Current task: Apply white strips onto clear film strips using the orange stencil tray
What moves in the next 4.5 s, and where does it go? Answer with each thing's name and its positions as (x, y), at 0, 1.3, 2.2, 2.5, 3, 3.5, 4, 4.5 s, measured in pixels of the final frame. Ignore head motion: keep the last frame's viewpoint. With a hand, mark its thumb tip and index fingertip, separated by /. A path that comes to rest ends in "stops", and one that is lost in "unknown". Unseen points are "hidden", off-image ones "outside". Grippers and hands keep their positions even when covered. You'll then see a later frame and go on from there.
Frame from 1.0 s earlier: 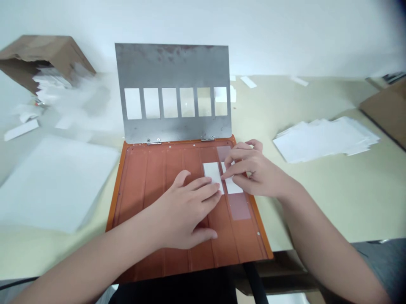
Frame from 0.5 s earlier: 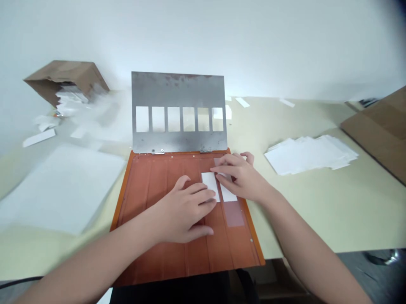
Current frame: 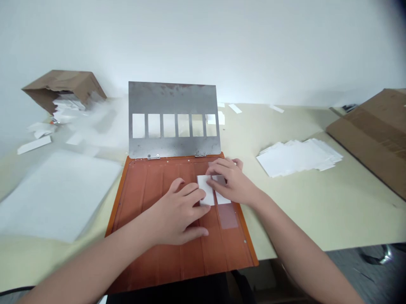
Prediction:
white rectangular strip: (206, 189) (222, 188) (224, 186) stops
left hand: (207, 231)/(205, 211) (195, 193)/(194, 193) (206, 183)/(215, 184) (206, 184)/(216, 187) (205, 185)/(214, 190) (205, 185)/(215, 191) (206, 186)/(218, 189) (216, 198)/(223, 197)
right hand: (210, 179)/(209, 180) (238, 162)/(233, 160) (225, 206)/(222, 175) (226, 207)/(224, 177) (226, 205)/(224, 178) (226, 205)/(225, 179) (226, 205)/(225, 180) (228, 225)/(217, 178)

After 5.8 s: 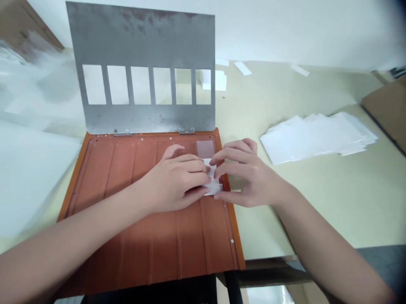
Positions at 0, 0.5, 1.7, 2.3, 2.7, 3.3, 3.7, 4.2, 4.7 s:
translucent film strip: (211, 175) (210, 175) (207, 165) (208, 170) stops
left hand: (208, 184)/(206, 186) (209, 189)/(210, 175) (211, 195)/(220, 180) (231, 240)/(219, 200) (230, 235)/(218, 197) (230, 233)/(217, 196) (230, 233)/(217, 195) (230, 225)/(218, 194) (226, 227)/(218, 194)
right hand: (215, 193)/(218, 182) (219, 175)/(220, 179) (220, 169)/(217, 177) (219, 170)/(212, 174) (217, 169)/(214, 174) (217, 169)/(218, 174) (217, 169)/(219, 175) (217, 170)/(207, 152) (218, 169)/(206, 152)

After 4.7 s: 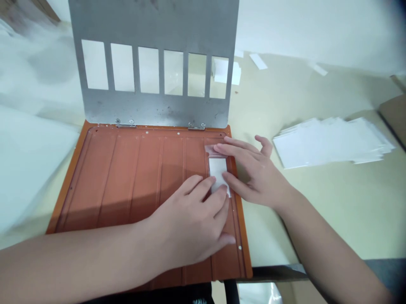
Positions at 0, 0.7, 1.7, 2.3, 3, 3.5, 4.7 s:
left hand: (236, 234)/(227, 197) (233, 234)/(226, 197) (236, 235)/(228, 193) (231, 233)/(228, 193) (230, 239)/(228, 196) (231, 245)/(228, 195) (229, 246)/(227, 198)
right hand: (228, 170)/(217, 151) (228, 166)/(224, 169) (230, 167)/(227, 172) (231, 170)/(223, 175) (232, 176)/(217, 179) (234, 177)/(217, 181) (234, 180)/(222, 183)

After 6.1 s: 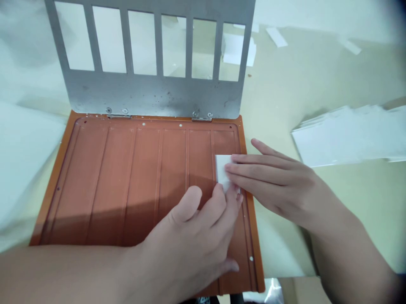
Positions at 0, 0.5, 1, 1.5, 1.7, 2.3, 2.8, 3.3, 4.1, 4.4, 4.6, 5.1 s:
white rectangular strip: (223, 175) (223, 175) (223, 174) (227, 174) (227, 174) (226, 175) (222, 179) (285, 147) (291, 141) (291, 147) (285, 154) hidden
left hand: (236, 253)/(236, 200) (235, 250)/(235, 201) (236, 251)/(236, 200) (237, 247)/(236, 198) (238, 249)/(236, 198) (238, 261)/(232, 196) (224, 202)/(218, 194) (220, 206)/(221, 188) outside outside outside (6, 103)/(43, 115)
right hand: (245, 185)/(228, 184) (245, 185)/(226, 184) (246, 184)/(226, 184) (245, 176)/(219, 168) (249, 177)/(227, 179) (238, 169)/(230, 159) (222, 160)/(227, 159) (292, 127)/(278, 122) (290, 139)/(281, 131) (294, 141)/(282, 136) (279, 142)/(271, 140) unknown

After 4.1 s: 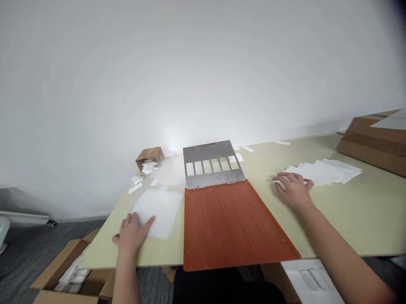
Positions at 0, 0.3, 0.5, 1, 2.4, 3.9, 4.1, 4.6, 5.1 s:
clear film backing sheet: (156, 213) (159, 212) (157, 204) (187, 177) (181, 179) (195, 185) (203, 187) (201, 186) (239, 171)
translucent film strip: hidden hidden hidden hidden hidden (200, 181) (207, 179) (237, 189) (256, 202)
left hand: (150, 216)/(137, 215) (143, 214)/(139, 213) (145, 209)/(144, 203) (184, 185)/(188, 187) (197, 190)/(199, 190) (204, 203)/(203, 205) (205, 207)/(202, 210) (191, 185)/(191, 190) (225, 156)/(226, 154)
right hand: (277, 182)/(274, 180) (278, 182)/(275, 182) (266, 182)/(267, 184) (203, 186)/(203, 170) (203, 193)/(200, 187) (214, 179)/(210, 185) (226, 170)/(223, 178) (257, 184)/(254, 191) (274, 225)/(269, 220)

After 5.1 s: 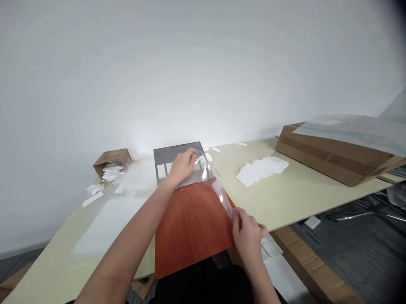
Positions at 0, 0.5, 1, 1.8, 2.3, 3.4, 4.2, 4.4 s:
clear film backing sheet: (208, 171) (200, 161) (136, 146) hidden hidden hidden hidden hidden
translucent film strip: (223, 198) (232, 210) (228, 206) (222, 203) stops
translucent film sheet: hidden hidden hidden hidden (119, 225) (136, 217) (181, 218) (181, 219)
left hand: (196, 157)/(197, 156) (192, 146)/(190, 145) (122, 136)/(120, 133) (139, 184)/(137, 179) (132, 243)/(120, 233) (144, 240)/(134, 227) (182, 253)/(179, 242) (172, 253)/(164, 242)
right hand: (236, 215)/(233, 211) (240, 223)/(237, 220) (238, 224)/(235, 221) (231, 226)/(230, 218) (232, 222)/(230, 214) (200, 237)/(198, 222) (184, 238)/(184, 238) (184, 242)/(185, 239)

